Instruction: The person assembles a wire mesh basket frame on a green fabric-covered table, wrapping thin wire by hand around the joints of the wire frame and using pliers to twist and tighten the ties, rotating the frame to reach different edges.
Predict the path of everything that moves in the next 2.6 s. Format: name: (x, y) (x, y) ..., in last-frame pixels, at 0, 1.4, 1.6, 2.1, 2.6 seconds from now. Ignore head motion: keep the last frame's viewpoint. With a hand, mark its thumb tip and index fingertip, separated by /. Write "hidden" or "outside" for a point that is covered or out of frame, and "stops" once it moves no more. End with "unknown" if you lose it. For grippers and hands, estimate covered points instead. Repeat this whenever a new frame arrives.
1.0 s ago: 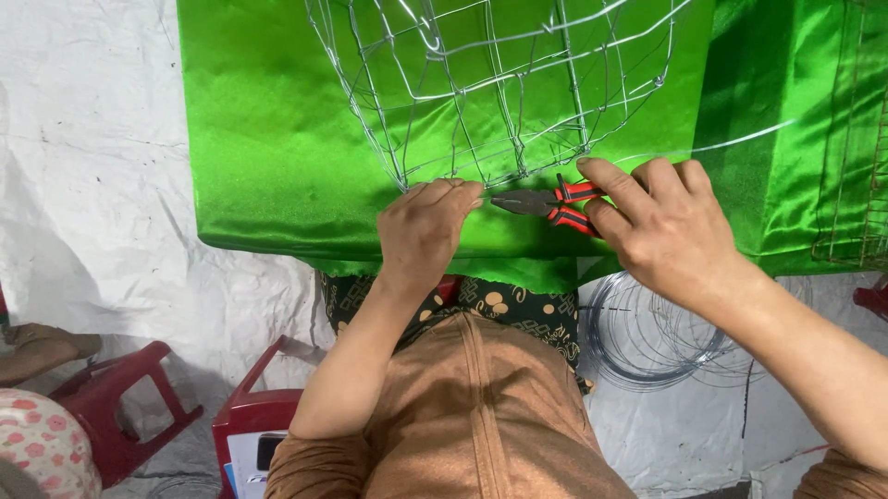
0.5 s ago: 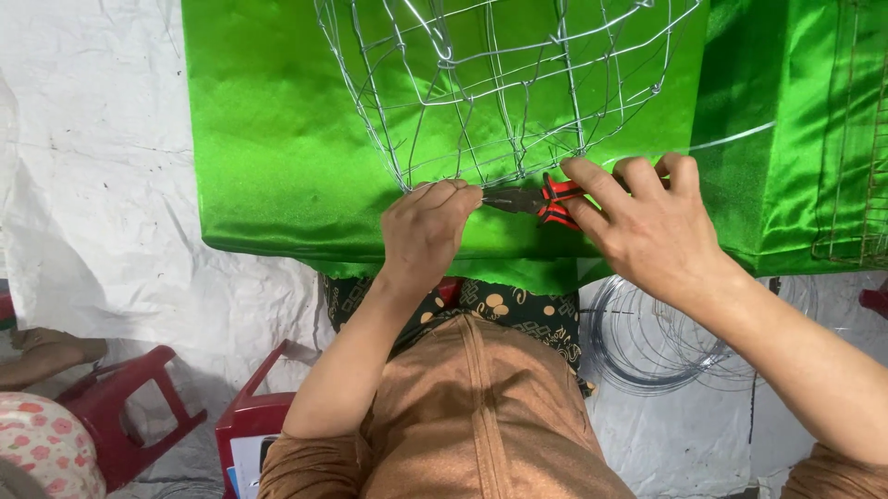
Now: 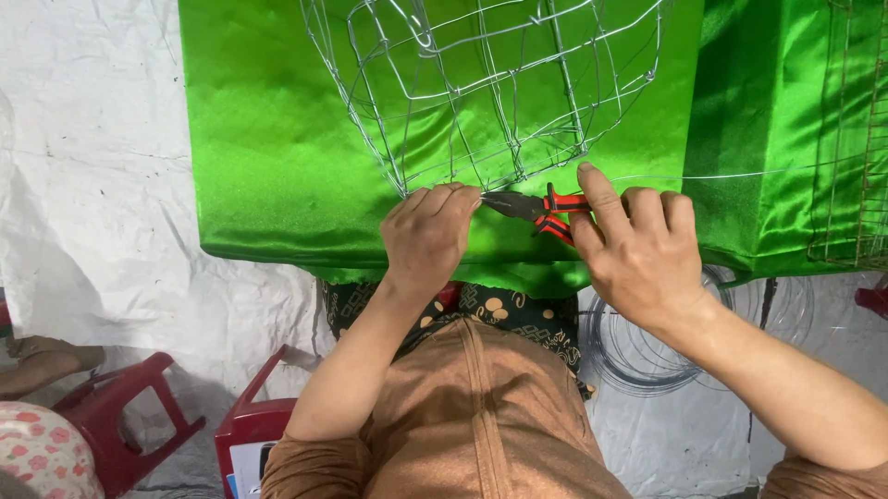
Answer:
red and black pliers: (544, 211) (518, 218) (517, 223) (536, 235) (533, 232)
long thin wire strand: (663, 177) (620, 153) (610, 185) (645, 156) (652, 151)
left hand: (477, 194)/(477, 199) (452, 204)/(461, 207) (451, 204)/(456, 207) (457, 194)/(464, 197) (459, 192)/(466, 193)
right hand: (586, 210)/(591, 223) (525, 232)/(522, 227) (524, 240)/(522, 232) (527, 260)/(529, 240) (524, 255)/(524, 236)

